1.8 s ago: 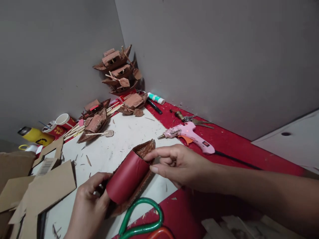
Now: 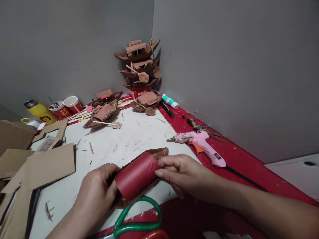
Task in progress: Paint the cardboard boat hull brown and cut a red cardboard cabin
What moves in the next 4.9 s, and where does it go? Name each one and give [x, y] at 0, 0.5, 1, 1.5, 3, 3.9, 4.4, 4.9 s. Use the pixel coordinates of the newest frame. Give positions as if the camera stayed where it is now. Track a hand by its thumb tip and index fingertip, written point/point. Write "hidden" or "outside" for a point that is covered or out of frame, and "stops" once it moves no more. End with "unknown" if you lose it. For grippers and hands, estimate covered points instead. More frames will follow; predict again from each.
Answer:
red corrugated cardboard piece: [137, 175] [137, 175] [138, 176] [138, 176] [137, 179] [134, 217] [144, 191] [111, 159]
brown cardboard boat hull: [138, 180] [137, 181] [134, 167] stops
left hand: [118, 179]/[124, 181] [117, 182]/[123, 173] [106, 164]/[104, 175] [104, 160]/[103, 159] [114, 168]/[119, 163] [119, 198]/[116, 171] [112, 189]/[111, 189] [112, 191]/[110, 180]
right hand: [153, 172]/[160, 180] [154, 174]/[160, 181] [174, 145]/[174, 151] [173, 148]/[167, 142] [148, 189]/[125, 162] [145, 217]/[127, 186] [146, 210]/[136, 166] [177, 175]/[171, 140]

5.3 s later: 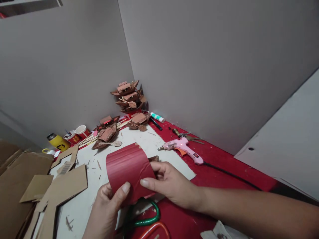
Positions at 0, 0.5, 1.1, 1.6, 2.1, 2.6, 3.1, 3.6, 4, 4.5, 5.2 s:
red corrugated cardboard piece: [130, 172] [118, 169] [98, 163] [82, 161] [84, 163] [112, 177] [125, 192] [127, 192] [133, 200] [143, 210] [138, 201]
scissors with green and orange handles: [132, 227] [132, 227] [126, 232] [141, 232] [149, 229] stops
left hand: [132, 184]/[133, 180] [122, 177]/[122, 173] [103, 174]/[102, 165] [87, 176]/[88, 165] [91, 173]/[89, 166] [120, 197]/[122, 181] [129, 207]/[130, 197] [122, 200]/[120, 189] [125, 199]/[127, 194] [128, 193]/[131, 199] [123, 180]/[122, 181]
right hand: [141, 184]/[134, 179] [138, 190]/[142, 189] [153, 235]/[146, 230] outside/[160, 237] [167, 236]/[167, 234] [134, 209]/[114, 187] [136, 214]/[117, 185] [134, 201]/[120, 187] [138, 200]/[125, 198] [140, 193]/[131, 198] [138, 181]/[139, 190]

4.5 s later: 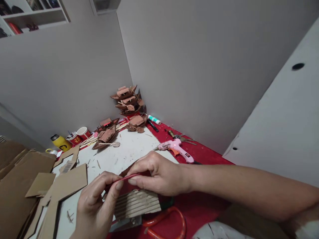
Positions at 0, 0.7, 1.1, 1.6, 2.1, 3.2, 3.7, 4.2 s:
red corrugated cardboard piece: [135, 196] [131, 190] [127, 168] [127, 172] [126, 173] [100, 186] [103, 216] [118, 153]
scissors with green and orange handles: [144, 221] [144, 221] [144, 221] [144, 221] [144, 221] [144, 219] [140, 164] [145, 144]
left hand: [122, 182]/[124, 187] [119, 173]/[118, 174] [91, 160]/[91, 155] [107, 169]/[98, 163] [110, 173]/[102, 170] [89, 178]/[88, 168] [105, 196]/[106, 187] [99, 159]/[105, 150]
right hand: [132, 182]/[125, 187] [131, 173]/[132, 181] [133, 157]/[138, 168] [135, 162]/[135, 170] [138, 173]/[133, 168] [171, 216]/[162, 211] [131, 189]/[133, 177] [128, 150]/[140, 147]

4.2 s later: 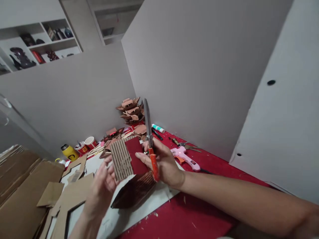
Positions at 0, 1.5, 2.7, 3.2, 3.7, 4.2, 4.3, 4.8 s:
red corrugated cardboard piece: [128, 158] [115, 139] [118, 140] [117, 140] [109, 138] [115, 139] stops
scissors with green and orange handles: [151, 150] [148, 172] [151, 173] [152, 173] [152, 172] [154, 166] stops
left hand: [111, 163]/[116, 155] [120, 149]/[118, 157] [121, 151]/[119, 160] [122, 151]/[119, 160] [114, 149]/[111, 155] [118, 150]/[114, 155] stops
right hand: [136, 156]/[147, 153] [143, 187]/[148, 181] [147, 188]/[151, 185] [147, 186]/[152, 185] [147, 185]/[151, 181] [151, 175]/[154, 179] [152, 174]/[154, 179] [150, 176]/[156, 178]

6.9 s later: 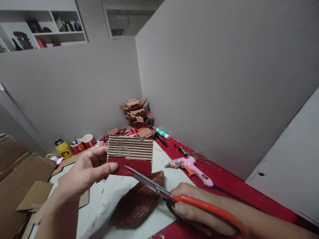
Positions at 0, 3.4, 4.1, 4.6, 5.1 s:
red corrugated cardboard piece: [130, 156] [146, 158] [144, 160] [109, 134] [127, 142]
scissors with green and orange handles: [172, 198] hidden [176, 198] [169, 190] [166, 183]
left hand: [118, 164]/[121, 157] [131, 156]/[133, 159] [130, 160]/[130, 161] [118, 146]/[109, 148] [137, 152]/[131, 148]

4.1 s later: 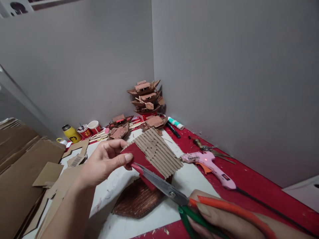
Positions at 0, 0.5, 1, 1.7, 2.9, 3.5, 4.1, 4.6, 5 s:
red corrugated cardboard piece: [151, 157] [110, 123] [132, 133] [130, 146] [125, 150] [127, 148] [127, 149] [131, 148] [124, 146]
scissors with green and orange handles: [187, 202] [180, 192] [176, 180] [178, 179] [176, 185] [179, 185] [184, 186] [190, 187] [189, 183]
left hand: [134, 156]/[134, 157] [120, 137]/[110, 139] [143, 146]/[136, 141] [122, 157]/[126, 151] [130, 159]/[125, 160] [134, 158]/[130, 156] [135, 157]/[130, 156] [139, 158]/[136, 157] [132, 155]/[130, 153]
right hand: [192, 203]/[207, 238] [185, 205]/[187, 213] [173, 198]/[181, 193] [174, 195]/[191, 192] [172, 204]/[190, 199] [175, 206]/[192, 201] [182, 206]/[199, 204] [193, 206]/[205, 207] [193, 201]/[199, 201]

